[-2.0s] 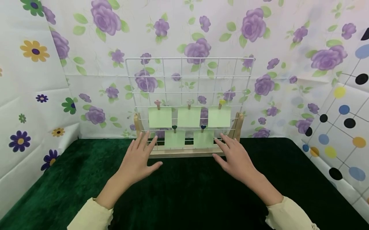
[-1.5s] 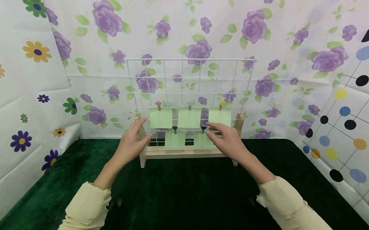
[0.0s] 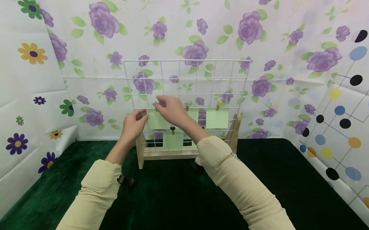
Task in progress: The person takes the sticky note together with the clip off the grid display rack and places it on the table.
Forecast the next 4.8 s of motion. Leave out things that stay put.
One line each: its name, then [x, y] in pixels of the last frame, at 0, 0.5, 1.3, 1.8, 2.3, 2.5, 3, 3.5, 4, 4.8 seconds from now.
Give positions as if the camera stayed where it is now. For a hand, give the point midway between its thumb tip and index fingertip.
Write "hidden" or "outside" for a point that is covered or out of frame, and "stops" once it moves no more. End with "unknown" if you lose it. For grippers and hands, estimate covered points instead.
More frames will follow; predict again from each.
light green sticky note: [157, 120] [158, 121] [158, 121] [157, 121] [158, 121] [158, 121] [159, 130] [163, 139] [156, 149] [141, 158]
pink heart wooden clip: [156, 107] [156, 105] [155, 106] [154, 107] [155, 106] [154, 105] [156, 108] [162, 124] [179, 137] [209, 152]
left hand: [146, 112] [147, 113] [147, 114] [147, 114] [147, 115] [147, 116] [149, 124] [151, 132] [145, 140] [132, 150]
right hand: [153, 100] [152, 101] [151, 104] [152, 106] [152, 105] [151, 104] [152, 106] [159, 121] [175, 133] [204, 148]

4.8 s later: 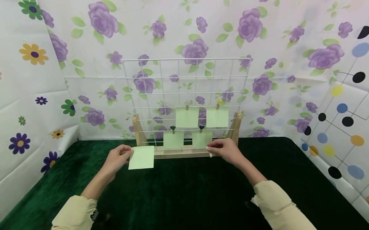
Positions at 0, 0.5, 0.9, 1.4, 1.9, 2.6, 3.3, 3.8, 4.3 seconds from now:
light green sticky note: [142, 157] [131, 165] [124, 172] [121, 173] [120, 176] [120, 178] [116, 178] stops
pink heart wooden clip: [209, 151] [229, 155] [239, 159] [243, 163] [244, 166] stops
left hand: [133, 149] [121, 157] [117, 162] [114, 164] [112, 167] [111, 164] [117, 155] [142, 138] [164, 120]
right hand: [204, 147] [223, 149] [233, 153] [238, 158] [238, 161] [238, 160] [238, 147] [224, 135] [209, 121]

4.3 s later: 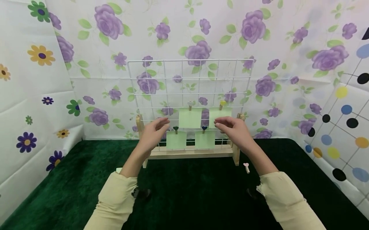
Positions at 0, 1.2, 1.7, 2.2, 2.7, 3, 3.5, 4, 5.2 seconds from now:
light green sticky note: [190, 118] [190, 118] [191, 119] [191, 119] [191, 120] [191, 120] [192, 120] [185, 126] [169, 154]
white heart wooden clip: [190, 105] [190, 105] [190, 105] [189, 105] [189, 106] [189, 106] [188, 100] [191, 108] [211, 139]
left hand: [168, 121] [179, 113] [181, 116] [180, 116] [180, 116] [180, 116] [181, 119] [173, 120] [158, 144]
right hand: [212, 122] [188, 100] [186, 102] [185, 103] [185, 106] [186, 105] [185, 99] [187, 108] [207, 136]

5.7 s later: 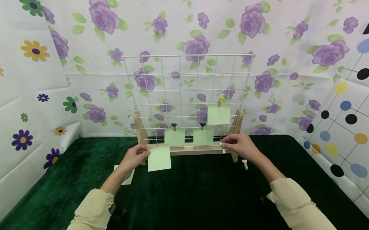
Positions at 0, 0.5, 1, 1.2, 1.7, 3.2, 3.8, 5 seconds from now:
light green sticky note: [159, 158] [152, 168] [150, 171] [149, 172] [147, 172] [146, 179] stops
white heart wooden clip: [223, 147] [238, 157] [249, 160] [251, 162] [252, 164] stops
left hand: [148, 149] [144, 158] [141, 160] [140, 160] [138, 160] [145, 152] [157, 140] [193, 115]
right hand: [218, 143] [233, 151] [243, 155] [245, 157] [246, 159] [246, 141] [243, 119] [220, 99]

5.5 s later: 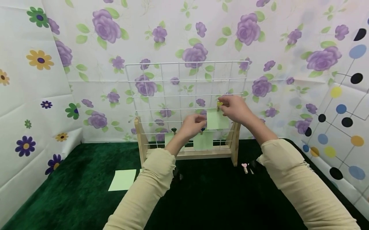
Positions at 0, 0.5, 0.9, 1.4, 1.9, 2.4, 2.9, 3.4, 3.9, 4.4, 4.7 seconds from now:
light green sticky note: [217, 119] [218, 120] [218, 119] [219, 119] [219, 119] [214, 124] [207, 129] [202, 142] [189, 153] [178, 161] [176, 167]
yellow heart wooden clip: [219, 105] [219, 105] [218, 105] [218, 105] [219, 103] [221, 103] [220, 111] [223, 124] [230, 137] [240, 150] [247, 155]
left hand: [203, 120] [210, 124] [208, 119] [207, 119] [207, 120] [203, 124] [195, 130] [190, 141] [178, 152] [169, 158] [166, 164]
right hand: [216, 104] [214, 103] [213, 105] [214, 106] [215, 104] [215, 103] [215, 111] [218, 123] [226, 135] [236, 147] [242, 151]

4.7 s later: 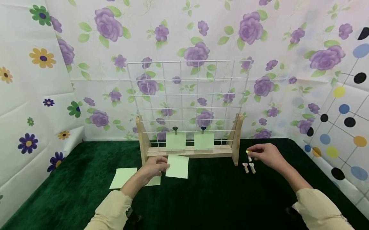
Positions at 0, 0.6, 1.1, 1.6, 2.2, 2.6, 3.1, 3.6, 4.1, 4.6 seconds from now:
light green sticky note: [177, 166] [174, 172] [174, 173] stops
yellow heart wooden clip: [248, 155] [257, 164] stops
left hand: [167, 162] [163, 166] [162, 169] [160, 167] [157, 162] [157, 157] [162, 146] [165, 138] stops
right hand: [243, 151] [252, 160] [253, 163] [253, 163] [253, 157] [246, 154] [221, 149] [194, 136] [176, 129] [173, 127]

